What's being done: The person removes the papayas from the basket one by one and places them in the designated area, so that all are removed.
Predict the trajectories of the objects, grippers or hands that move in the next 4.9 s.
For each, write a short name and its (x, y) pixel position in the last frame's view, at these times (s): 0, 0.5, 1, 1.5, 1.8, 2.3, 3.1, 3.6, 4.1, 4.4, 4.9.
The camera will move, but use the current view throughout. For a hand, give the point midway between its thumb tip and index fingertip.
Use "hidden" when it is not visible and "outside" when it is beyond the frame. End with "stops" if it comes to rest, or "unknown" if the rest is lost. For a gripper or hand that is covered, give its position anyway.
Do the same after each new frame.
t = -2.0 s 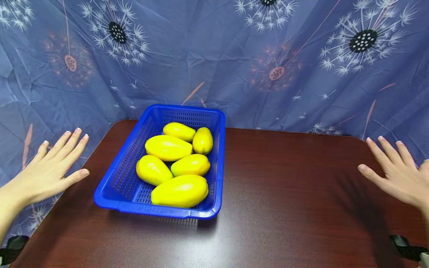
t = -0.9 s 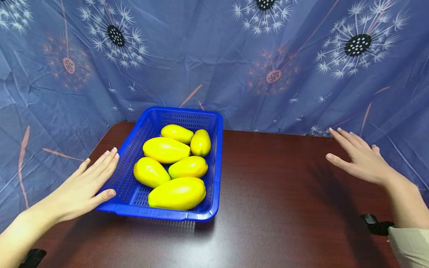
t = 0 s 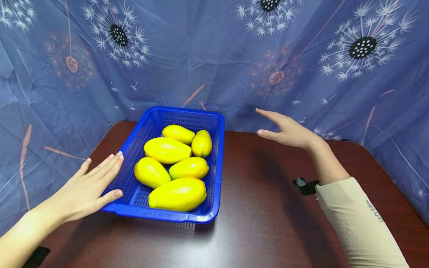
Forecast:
long yellow papaya: (168, 150) (168, 150) (168, 150) (168, 150) (168, 150) (167, 150) (168, 150) (165, 148) (164, 148) (161, 146) (160, 134)
right hand: (261, 121) (218, 120) (188, 124) (169, 133) (166, 137) (167, 144) (168, 145) (166, 141) (165, 140) (165, 139) (168, 126)

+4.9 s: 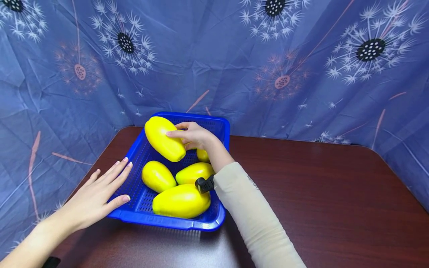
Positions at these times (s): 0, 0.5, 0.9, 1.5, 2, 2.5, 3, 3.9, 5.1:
long yellow papaya: (166, 138) (171, 128) (184, 116) (223, 115) (245, 123) (253, 131) (256, 143) stops
right hand: (173, 131) (181, 120) (196, 111) (235, 109) (256, 118) (264, 127) (265, 140) stops

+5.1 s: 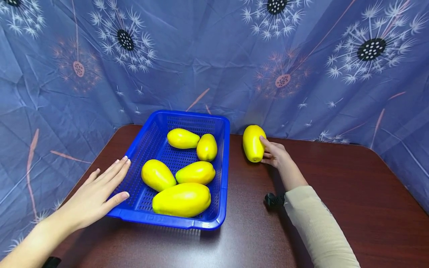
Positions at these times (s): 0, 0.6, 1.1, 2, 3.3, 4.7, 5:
right hand: (267, 140) (268, 140) (277, 134) (253, 112) (175, 121) (157, 163) (154, 163)

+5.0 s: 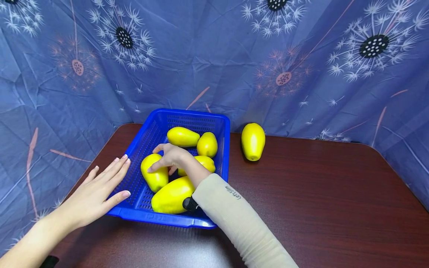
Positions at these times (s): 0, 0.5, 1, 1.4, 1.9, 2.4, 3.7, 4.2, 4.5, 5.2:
short yellow papaya: (155, 173) (150, 162) (167, 142) (188, 130) (218, 121) (253, 122) (279, 147) (277, 150) (276, 147) (275, 145)
right hand: (153, 162) (151, 150) (171, 129) (194, 116) (226, 107) (262, 109) (289, 138) (286, 141) (285, 139) (285, 137)

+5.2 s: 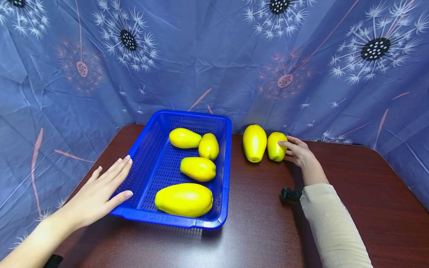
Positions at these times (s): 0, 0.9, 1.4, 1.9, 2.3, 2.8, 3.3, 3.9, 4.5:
large yellow papaya: (184, 199) (184, 199) (184, 199) (184, 199) (184, 199) (184, 199) (178, 199) (176, 199) (174, 197)
right hand: (286, 138) (288, 138) (295, 122) (258, 120) (219, 145) (189, 179) (181, 194) (178, 195) (177, 192)

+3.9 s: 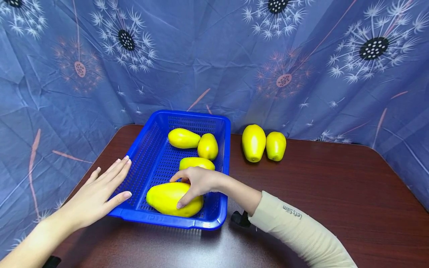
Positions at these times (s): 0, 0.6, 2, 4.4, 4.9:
large yellow papaya: (175, 199) (173, 198) (179, 172) hidden (309, 134)
right hand: (177, 195) (176, 192) (190, 162) unknown

